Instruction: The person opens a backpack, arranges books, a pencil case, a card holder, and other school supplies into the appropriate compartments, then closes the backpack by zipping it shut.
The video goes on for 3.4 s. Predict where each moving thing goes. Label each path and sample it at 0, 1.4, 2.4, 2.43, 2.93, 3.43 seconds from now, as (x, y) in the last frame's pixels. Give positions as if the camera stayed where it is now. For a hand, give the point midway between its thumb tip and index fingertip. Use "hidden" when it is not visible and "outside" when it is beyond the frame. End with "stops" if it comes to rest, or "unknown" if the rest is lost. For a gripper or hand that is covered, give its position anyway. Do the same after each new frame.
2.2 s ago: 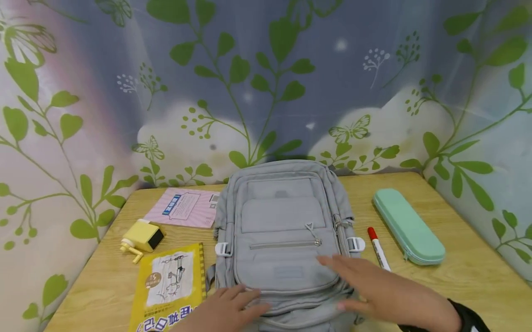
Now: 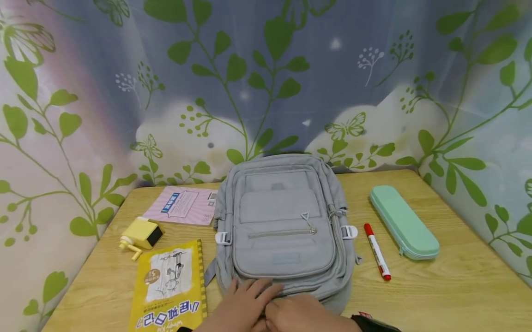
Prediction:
left hand: (281, 297) (222, 271) (217, 229) (218, 229) (247, 233) (251, 220)

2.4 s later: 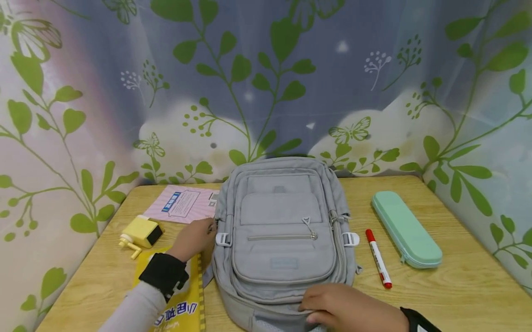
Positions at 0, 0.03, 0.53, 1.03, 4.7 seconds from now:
yellow book: (181, 300) (181, 300) (181, 300) (181, 300) (238, 278)
left hand: (218, 230) (218, 231) (248, 235) (252, 222) (203, 259)
right hand: (300, 312) (302, 311) (300, 258) (287, 231) (281, 213)

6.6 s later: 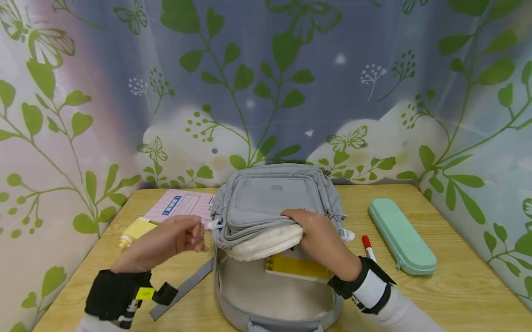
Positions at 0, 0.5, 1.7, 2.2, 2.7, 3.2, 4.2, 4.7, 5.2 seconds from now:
pink book: (181, 206) (180, 208) (180, 206) (180, 205) (180, 206) (179, 203) hidden hidden (232, 275)
left hand: (208, 225) (207, 207) (204, 220) (205, 220) (202, 211) (195, 207) unknown
right hand: (282, 220) (285, 223) (284, 229) (286, 230) (286, 232) (286, 232) (287, 226) (285, 221) (283, 222)

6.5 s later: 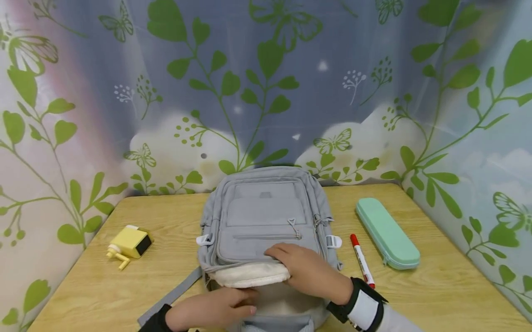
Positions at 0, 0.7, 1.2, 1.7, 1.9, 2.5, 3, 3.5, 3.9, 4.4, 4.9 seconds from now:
left hand: (260, 297) (282, 292) (273, 290) (280, 287) (281, 291) (283, 292) (293, 302) (309, 305) (305, 305) (284, 303) (220, 284)
right hand: (270, 261) (326, 268) (339, 253) (332, 255) (339, 261) (326, 311) (311, 308) (310, 307) (316, 290) (315, 302) (315, 302)

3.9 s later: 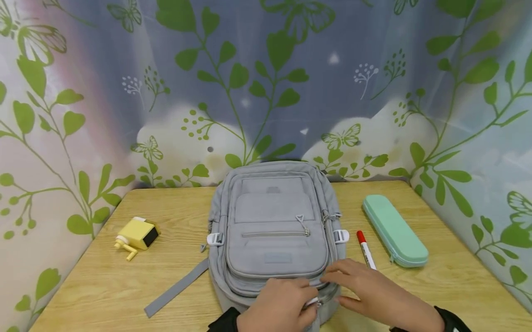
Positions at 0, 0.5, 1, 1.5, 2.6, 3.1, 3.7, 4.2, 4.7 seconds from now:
left hand: (312, 301) (291, 298) (227, 278) (220, 281) (207, 236) (237, 217) (290, 214) (298, 214) (298, 216)
right hand: (323, 286) (321, 298) (321, 298) (304, 306) (294, 319) (326, 222) (325, 223) (333, 248) (327, 290)

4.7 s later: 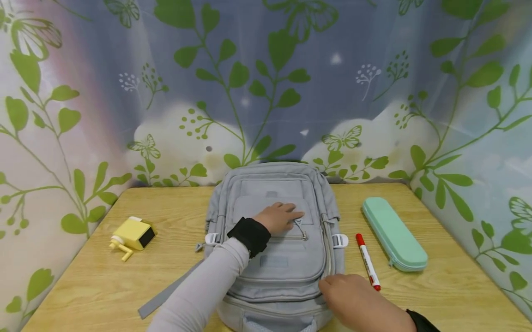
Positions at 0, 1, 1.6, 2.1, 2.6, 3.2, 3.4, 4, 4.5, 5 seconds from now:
left hand: (297, 218) (300, 250) (300, 295) (264, 285) (211, 254) (207, 250) (206, 246) (204, 255) (227, 260) (254, 267)
right hand: (326, 294) (310, 276) (305, 276) (309, 281) (309, 283) (311, 285) (311, 285) (310, 286) (311, 287) (307, 285)

